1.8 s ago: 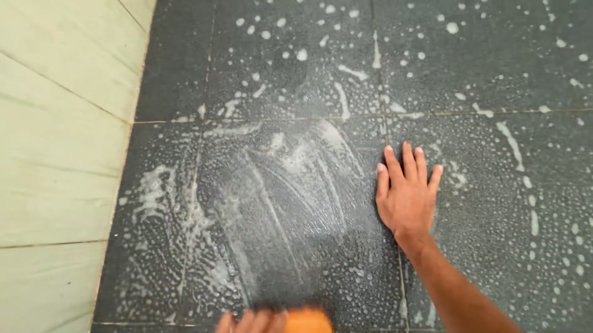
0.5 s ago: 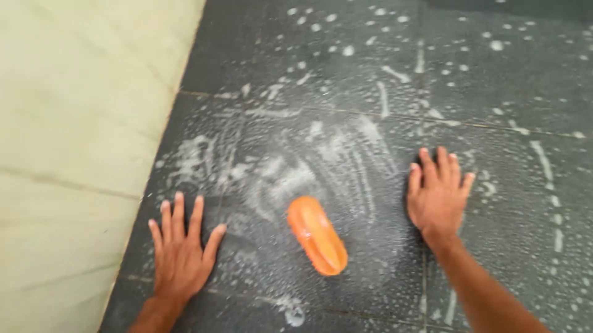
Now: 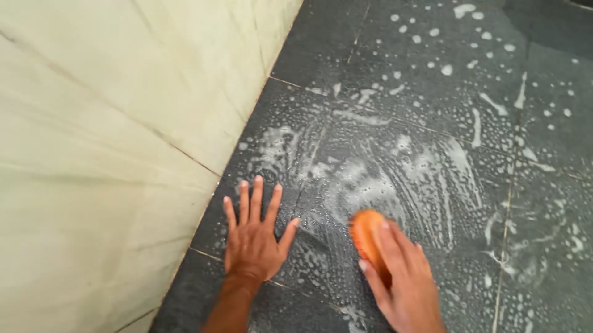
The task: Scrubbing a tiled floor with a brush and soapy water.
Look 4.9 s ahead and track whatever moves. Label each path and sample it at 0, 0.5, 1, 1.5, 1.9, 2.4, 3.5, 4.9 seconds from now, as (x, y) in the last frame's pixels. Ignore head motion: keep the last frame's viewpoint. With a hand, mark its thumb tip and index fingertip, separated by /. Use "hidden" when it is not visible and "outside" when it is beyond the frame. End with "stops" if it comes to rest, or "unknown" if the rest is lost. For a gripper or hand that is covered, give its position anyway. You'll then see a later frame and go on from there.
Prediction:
orange scrub brush: (374, 246) (392, 163) (337, 121) (317, 146) (454, 218) (552, 323) outside outside
left hand: (295, 219)/(275, 181) (289, 210)/(276, 176) (290, 210)/(276, 176) (293, 212)/(279, 175) (329, 223)/(324, 188) (451, 320)/(458, 278) (500, 330)/(498, 285) outside
right hand: (364, 262)/(385, 222) (403, 143)/(391, 139) (332, 115)/(333, 107) (320, 161)/(320, 133) (511, 222)/(496, 208) (545, 332)/outside outside outside

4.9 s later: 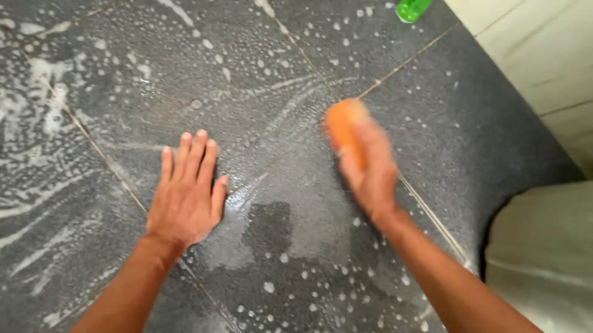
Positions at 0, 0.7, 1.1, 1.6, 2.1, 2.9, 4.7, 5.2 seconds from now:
orange scrub brush: (349, 134) (394, 107) (279, 158) (142, 262) (111, 264) outside (137, 306) (231, 330)
left hand: (226, 184)/(210, 145) (328, 152)/(320, 118) (230, 197)/(215, 161) (84, 301)/(60, 266) outside outside (70, 308)/(65, 276) (174, 230)/(161, 202)
right hand: (357, 145)/(376, 119) (385, 120)/(408, 93) (287, 174)/(292, 142) (157, 262)/(166, 220) (122, 282)/(108, 248) outside outside/(103, 318) (254, 313)/(248, 290)

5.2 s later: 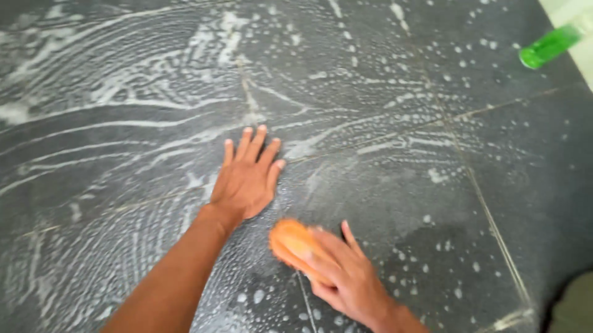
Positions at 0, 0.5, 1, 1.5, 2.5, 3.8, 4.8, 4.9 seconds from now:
orange scrub brush: (302, 251) (462, 171) (463, 98) (473, 120) (462, 117) outside (426, 6) (473, 8)
left hand: (278, 162)/(273, 140) (359, 149)/(352, 114) (382, 127)/(380, 95) (388, 112)/(386, 82) (401, 91)/(407, 65) (386, 58)/(379, 30) stops
right hand: (321, 249)/(331, 221) (441, 189)/(463, 171) (453, 114)/(484, 95) (464, 137)/(488, 114) (484, 118)/(502, 111) (417, 22)/outside (423, 30)/outside (437, 24)/outside

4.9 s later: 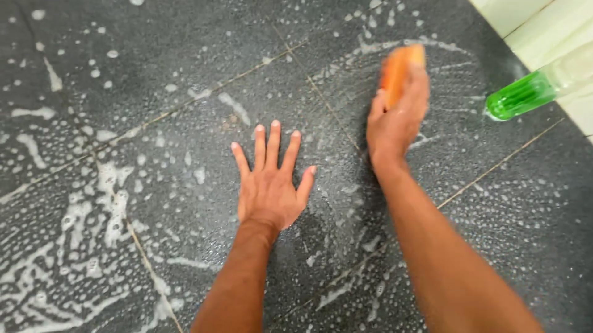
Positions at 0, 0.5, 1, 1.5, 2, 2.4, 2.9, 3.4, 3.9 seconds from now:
orange scrub brush: (401, 78) (351, 101) (343, 89) (292, 1) (297, 2) outside (241, 14) (154, 27) (66, 53)
left hand: (310, 168)/(293, 130) (304, 167)/(290, 127) (290, 120)/(277, 82) (281, 71)/(270, 38) (273, 72)/(264, 41) (166, 102)/(148, 73) (129, 98)/(105, 76) (95, 95)/(81, 67) (42, 73)/(13, 51)
right hand: (364, 100)/(387, 68) (337, 124)/(361, 88) (334, 108)/(357, 72) (290, 30)/outside (292, 25)/outside (280, 30)/outside (237, 44)/(243, 21) (166, 43)/(163, 10) (87, 47)/(75, 14)

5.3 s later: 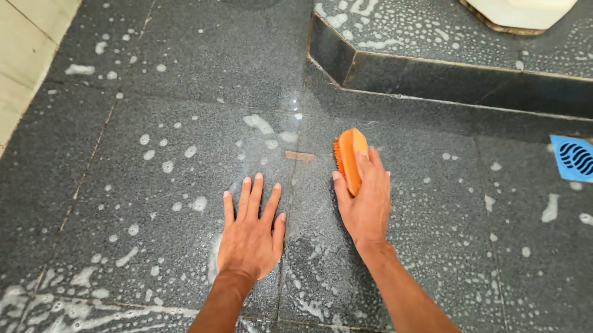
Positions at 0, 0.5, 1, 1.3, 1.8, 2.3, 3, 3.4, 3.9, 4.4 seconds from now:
orange scrub brush: (352, 161) (311, 193) (340, 213) (282, 316) (280, 271) (280, 191) (198, 181) (165, 184) (156, 163) (83, 159)
left hand: (282, 217)/(276, 184) (280, 217)/(272, 184) (259, 222)/(257, 194) (239, 234)/(242, 212) (227, 240)/(230, 222) (159, 226)/(152, 195) (152, 194)/(140, 163) (144, 192)/(132, 164) (89, 226)/(75, 200) (46, 241)/(18, 217)
right hand: (339, 176)/(362, 151) (313, 207)/(321, 179) (323, 238)/(332, 214) (299, 330)/(300, 306) (281, 305)/(278, 281) (275, 215)/(281, 194) (209, 174)/(210, 153) (178, 188)/(171, 167) (161, 171)/(153, 156) (97, 176)/(81, 153)

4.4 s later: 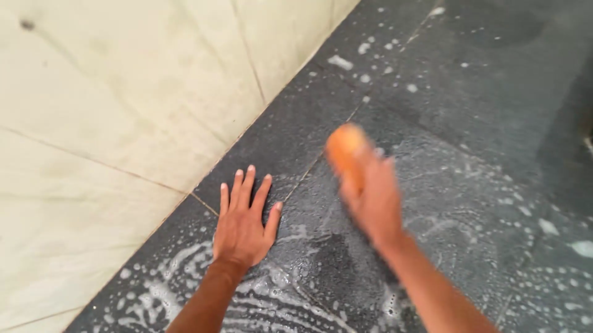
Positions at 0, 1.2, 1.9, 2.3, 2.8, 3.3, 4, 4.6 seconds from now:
orange scrub brush: (348, 158) (277, 131) (217, 216) (217, 210) (242, 174) (232, 259) (306, 274) (456, 298)
left hand: (279, 205)/(266, 174) (257, 194)/(247, 169) (196, 243)/(189, 214) (194, 241)/(183, 210) (193, 241)/(188, 214) (196, 249)/(194, 221) (280, 223)/(287, 197) (325, 199)/(328, 172)
right hand: (348, 176)/(353, 154) (277, 168)/(274, 138) (228, 213)/(227, 189) (224, 230)/(218, 203) (233, 201)/(238, 178) (259, 252)/(253, 220) (330, 271)/(338, 248) (431, 332)/(442, 316)

